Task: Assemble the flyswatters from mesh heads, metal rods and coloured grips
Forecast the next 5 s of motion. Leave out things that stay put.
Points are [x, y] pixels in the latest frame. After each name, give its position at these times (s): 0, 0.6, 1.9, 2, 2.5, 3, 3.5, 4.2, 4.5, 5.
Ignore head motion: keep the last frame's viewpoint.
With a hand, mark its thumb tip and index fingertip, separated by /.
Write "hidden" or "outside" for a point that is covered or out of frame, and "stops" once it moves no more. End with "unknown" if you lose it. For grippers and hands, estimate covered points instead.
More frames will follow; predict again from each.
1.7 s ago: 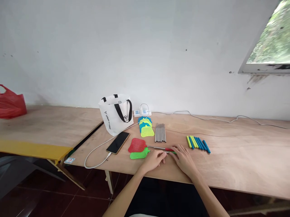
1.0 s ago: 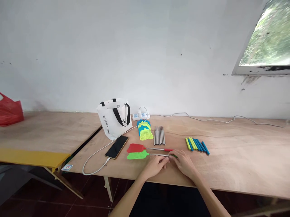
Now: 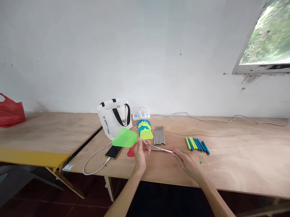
green flyswatter: [154, 146] [143, 144] [154, 150] [153, 147] [141, 143] [153, 152] [154, 151] [148, 143] [156, 150] [154, 151]
left hand: [140, 139]/[145, 146] [104, 134]/[113, 137] [155, 145]/[161, 153] [147, 141]/[151, 148] [113, 133]/[119, 139] [157, 147]/[166, 150] [157, 146]/[164, 154] [138, 136]/[143, 138] [162, 149]/[170, 151] [174, 159]/[174, 171]
right hand: [174, 154]/[174, 157] [187, 151]/[187, 153] [167, 156]/[166, 157] [170, 155]/[171, 156] [187, 151]/[187, 153] [168, 156]/[167, 157] [166, 156]/[165, 156] [179, 151]/[181, 156] [167, 156]/[167, 158] [172, 154]/[168, 155]

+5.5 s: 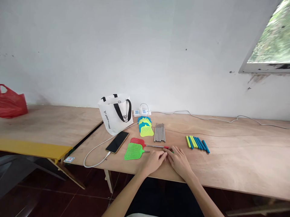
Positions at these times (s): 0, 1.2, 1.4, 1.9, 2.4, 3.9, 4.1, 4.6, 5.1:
green flyswatter: [151, 152] [152, 150] [152, 150] [152, 150] [152, 150] [152, 150] [152, 150] [151, 146] [204, 133]
red flyswatter: [154, 146] [154, 146] [154, 146] [154, 146] [154, 146] [154, 146] [154, 146] [184, 137] [201, 131]
bunch of yellow and blue grips: [198, 143] [198, 143] [198, 143] [198, 143] [198, 143] [175, 134] stops
yellow grip: [188, 142] [188, 142] [188, 142] [188, 142] [188, 142] [169, 133] stops
left hand: [168, 153]/[166, 163] [164, 152]/[163, 158] [164, 152]/[163, 158] [164, 153]/[163, 158] [164, 154]/[163, 158] [165, 154]/[163, 158] [169, 161]/[164, 168] stops
right hand: [169, 154]/[164, 149] [168, 154]/[168, 156] [168, 153]/[169, 155] [169, 154]/[169, 155] [169, 153]/[169, 156] [170, 137]/[171, 131] [165, 139]/[163, 136] [155, 148]/[151, 145] [206, 138]/[202, 136]

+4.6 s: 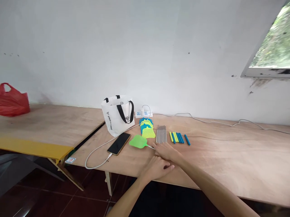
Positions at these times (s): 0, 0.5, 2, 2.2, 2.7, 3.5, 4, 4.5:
green flyswatter: [154, 148] [206, 136] [212, 148] stops
red flyswatter: [182, 141] [204, 135] [215, 146] stops
metal rod: hidden hidden [166, 134] [166, 134] [166, 134] [184, 162] [169, 158] [158, 151]
metal rod: hidden hidden [165, 134] [165, 134] [165, 134] [183, 163] [169, 159] [158, 153]
left hand: [173, 167]/[166, 173] [172, 165]/[166, 173] [161, 154]/[161, 155] [163, 149]/[162, 149] [165, 143]/[167, 139] [165, 142]/[168, 141] [167, 160]/[169, 157] [157, 153]/[157, 152]
right hand: [157, 150]/[153, 147] [208, 141]/[205, 139] [165, 147]/[161, 140] [166, 147]/[162, 140] [166, 147]/[162, 140] [200, 178]/[195, 178] [179, 159]/[172, 157] [171, 145]/[169, 141]

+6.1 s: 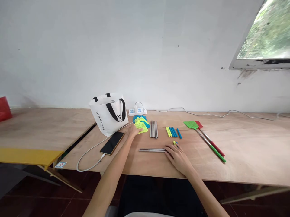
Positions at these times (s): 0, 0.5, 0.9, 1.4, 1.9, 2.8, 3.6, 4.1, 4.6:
yellow grip: [174, 143] [175, 143] [175, 143] [175, 143] [175, 143] [174, 148] [174, 148] [174, 149] [167, 153]
blue mesh head: hidden hidden hidden [132, 148] [126, 147] stops
right hand: [167, 152]/[163, 149] [167, 152]/[163, 149] [167, 152]/[163, 148] [167, 152]/[162, 149] [167, 152]/[163, 149] [174, 147]/[174, 147] [176, 149]/[173, 149] [176, 148]/[172, 148] [170, 154]/[167, 154]

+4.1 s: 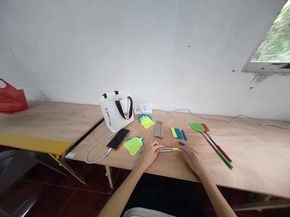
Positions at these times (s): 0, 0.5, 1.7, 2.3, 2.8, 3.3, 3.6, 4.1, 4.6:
yellow grip: [179, 149] [172, 153] [170, 148] [170, 149] [169, 150] [174, 146] stops
blue grip: [183, 145] [183, 145] [182, 147] [177, 150] [173, 155] [179, 152] [177, 152] [176, 151] [178, 151]
left hand: [162, 148]/[165, 147] [166, 152]/[170, 150] [165, 153]/[166, 154] [164, 150]/[164, 151] [167, 155]/[166, 155] [162, 151]/[162, 150] [160, 148]/[162, 150] [166, 152]/[162, 157] [164, 154]/[161, 161]
right hand: [181, 150]/[177, 149] [174, 154]/[171, 154] [184, 149]/[182, 148] [179, 151]/[178, 152] [173, 155]/[171, 154] [179, 151]/[177, 151] [177, 152]/[176, 152] [176, 151]/[174, 151] [170, 156]/[169, 156]

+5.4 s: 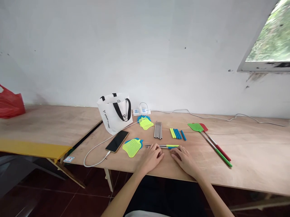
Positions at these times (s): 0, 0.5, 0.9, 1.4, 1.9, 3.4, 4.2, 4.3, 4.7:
blue grip: [174, 148] [175, 148] [175, 148] [175, 148] [175, 148] [174, 153] stops
yellow mesh head: [132, 148] [132, 148] [132, 148] [132, 148] [132, 148] [136, 145] [138, 147] [138, 145] [138, 138]
left hand: [163, 154]/[160, 157] [163, 154]/[160, 158] [163, 154]/[160, 158] [163, 154]/[160, 159] [163, 154]/[160, 159] [134, 145]/[137, 134] [137, 146]/[135, 141] [137, 144]/[135, 138] [140, 137]/[139, 137]

